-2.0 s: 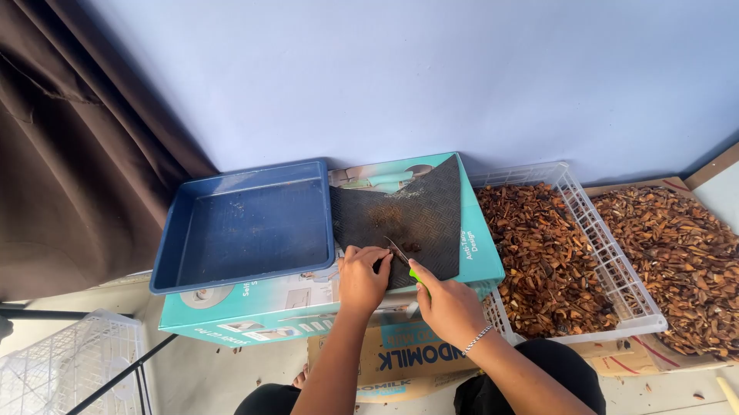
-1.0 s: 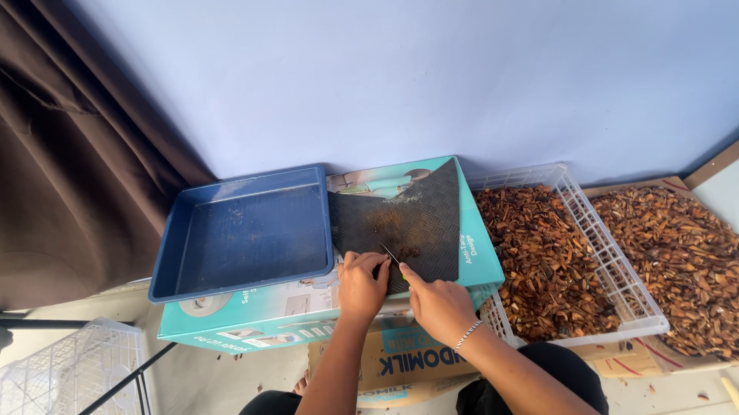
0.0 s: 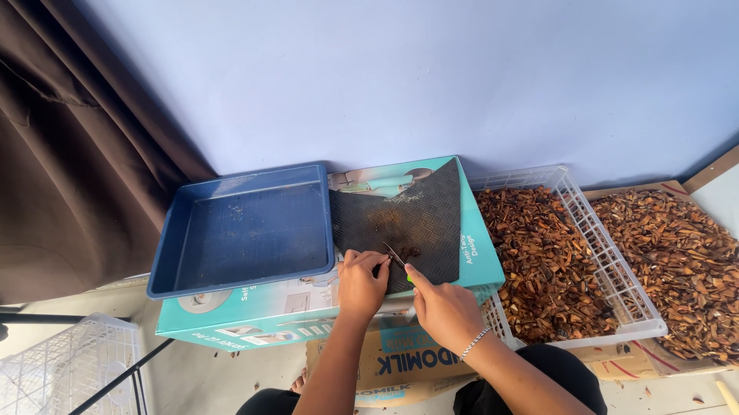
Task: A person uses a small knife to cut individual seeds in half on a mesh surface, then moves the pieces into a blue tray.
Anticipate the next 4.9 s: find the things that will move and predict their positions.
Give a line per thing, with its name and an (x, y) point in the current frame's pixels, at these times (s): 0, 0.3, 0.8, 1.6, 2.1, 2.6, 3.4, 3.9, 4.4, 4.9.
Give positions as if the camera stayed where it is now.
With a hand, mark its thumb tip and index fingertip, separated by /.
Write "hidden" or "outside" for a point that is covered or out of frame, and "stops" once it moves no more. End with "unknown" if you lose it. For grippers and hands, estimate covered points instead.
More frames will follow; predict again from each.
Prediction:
right hand: (421, 292)/(411, 265) (413, 280)/(403, 261) (431, 284)/(420, 264) (424, 292)/(416, 265) (423, 286)/(409, 264) (413, 281)/(403, 260) (422, 285)/(411, 265) (421, 286)/(409, 264) (418, 285)/(407, 264) (415, 286)/(403, 265)

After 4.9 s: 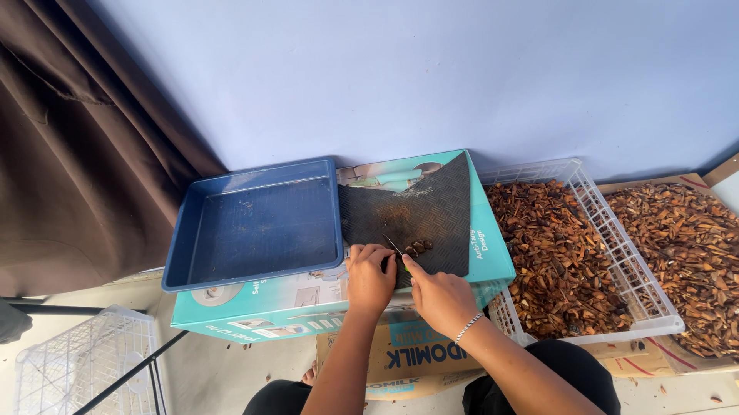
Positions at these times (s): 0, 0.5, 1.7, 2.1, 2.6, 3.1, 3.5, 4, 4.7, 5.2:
small green-handled knife: (403, 258) (425, 252) (413, 263) (412, 268) (422, 252) (421, 251) (421, 249) (416, 259) (416, 266) (415, 269)
right hand: (418, 280)/(407, 259) (440, 272)/(429, 254) (429, 291)/(420, 262) (427, 294)/(419, 266) (438, 272)/(426, 255) (437, 267)/(426, 252) (437, 265)/(424, 249) (436, 276)/(420, 257) (436, 281)/(422, 263) (431, 288)/(419, 266)

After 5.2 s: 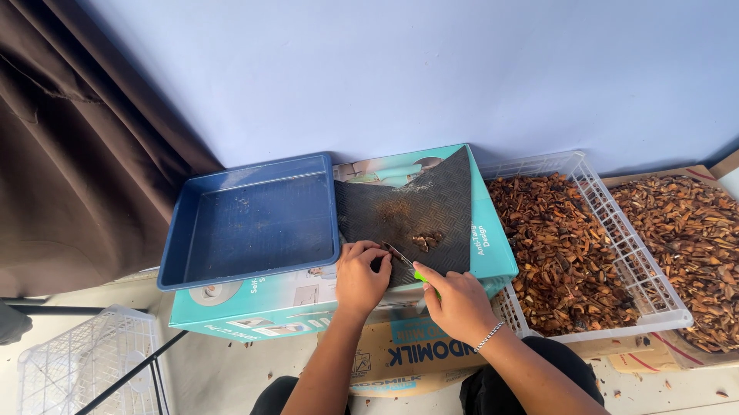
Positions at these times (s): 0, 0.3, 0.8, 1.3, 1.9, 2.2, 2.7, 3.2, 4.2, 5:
small green-handled knife: (413, 269) (414, 266) (415, 266) (413, 267) (410, 266) (408, 263) (411, 269) (409, 269) (417, 269) (431, 251)
left hand: (386, 260)/(387, 256) (384, 261)/(386, 251) (386, 260)/(385, 257) (384, 253)/(384, 253) (381, 254)/(382, 251) (382, 256)/(382, 253) (382, 257)/(382, 256) (382, 257)/(382, 257) (383, 259)/(380, 256) (380, 257)/(385, 240)
right hand: (430, 287)/(418, 266) (430, 285)/(420, 261) (431, 284)/(419, 261) (433, 281)/(418, 263) (427, 285)/(416, 262) (425, 283)/(413, 262) (427, 286)/(416, 263) (426, 285)/(414, 263) (434, 282)/(417, 264) (444, 267)/(435, 249)

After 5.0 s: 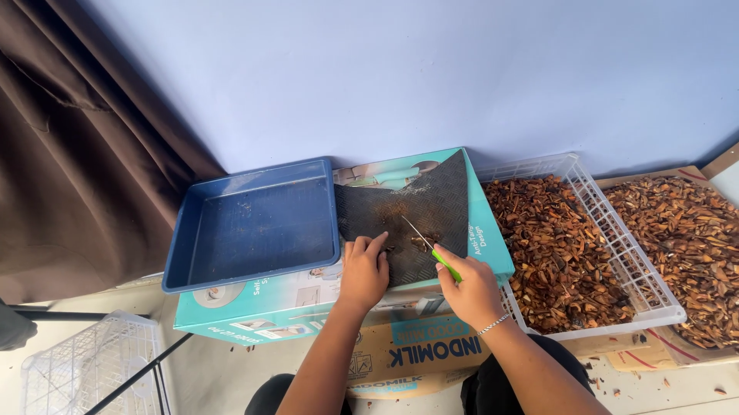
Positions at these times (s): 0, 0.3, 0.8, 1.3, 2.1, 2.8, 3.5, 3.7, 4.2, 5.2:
small green-handled knife: (432, 249) (434, 250) (432, 249) (438, 243) (446, 237) (442, 240) (428, 253) (427, 254) (413, 264) (411, 266)
dark brown seed: (389, 250) (393, 249) (367, 227) (293, 232) (291, 244) stops
brown seed: hidden hidden hidden hidden hidden (412, 240) (387, 249) stops
left hand: (381, 255)/(386, 239) (390, 253)/(390, 251) (362, 227)/(367, 228) (304, 223)/(301, 218) (415, 253)/(419, 239) (408, 244)/(409, 244) (381, 256)/(386, 249) (381, 255)/(386, 250) (381, 258)/(382, 253) (384, 256)/(383, 255)
right hand: (445, 266)/(436, 247) (444, 265)/(436, 248) (442, 264)/(434, 246) (446, 258)/(437, 237) (457, 252)/(453, 236) (451, 256)/(448, 239) (441, 268)/(433, 253) (439, 269)/(431, 252) (435, 279)/(417, 263) (429, 282)/(418, 262)

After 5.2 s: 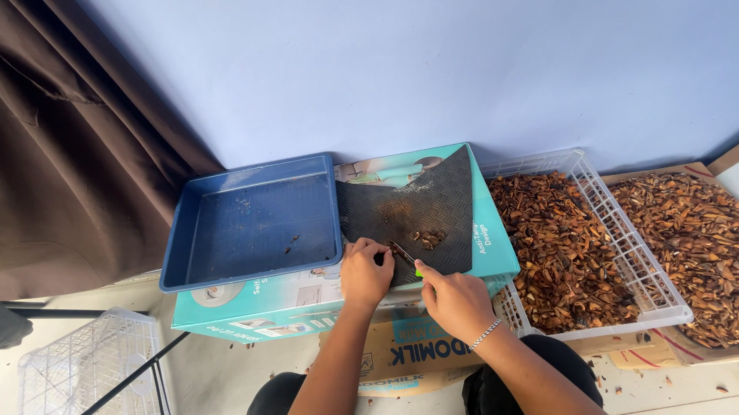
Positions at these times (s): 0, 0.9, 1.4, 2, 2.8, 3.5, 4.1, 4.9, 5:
small green-handled knife: (415, 266) (415, 265) (412, 264) (414, 264) (410, 265) (420, 259) (425, 252) (418, 261) (417, 263)
brown seed: (394, 250) (394, 250) (393, 252) (394, 253) (392, 252) (393, 247) (392, 247) (317, 227) (296, 234)
left hand: (387, 255)/(386, 255) (389, 257)/(388, 255) (389, 257)/(388, 254) (389, 256)/(388, 253) (388, 258)/(387, 256) (387, 257)/(386, 256) (387, 256)/(391, 244) (314, 229)/(315, 228) (290, 233)/(290, 233)
right hand: (433, 282)/(421, 262) (431, 277)/(418, 263) (427, 276)/(416, 262) (429, 278)/(416, 261) (425, 276)/(415, 265) (437, 271)/(422, 255) (442, 264)/(427, 247) (434, 272)/(418, 257) (433, 273)/(417, 259)

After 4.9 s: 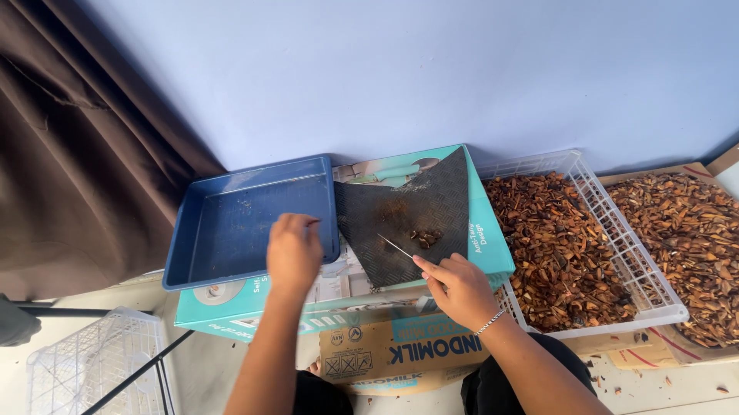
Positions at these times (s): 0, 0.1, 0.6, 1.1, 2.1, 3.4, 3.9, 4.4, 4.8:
small green-handled knife: (415, 259) (413, 261) (410, 266) (413, 262) (441, 237) (418, 262) stops
brown seed: (314, 226) (294, 233) (284, 247) stops
brown seed: hidden hidden hidden hidden (415, 237) (396, 248) stops
left hand: (311, 228)/(313, 227) (288, 232)/(289, 232) (365, 251)/(373, 241) (340, 234)/(338, 234) (408, 245)/(410, 237) (393, 255)/(391, 255) stops
right hand: (430, 270)/(414, 255) (429, 271)/(413, 258) (426, 276)/(410, 268) (429, 275)/(412, 264) (449, 251)/(447, 239) (433, 274)/(422, 259) (434, 276)/(422, 261) (428, 276)/(421, 266) (428, 272)/(419, 259)

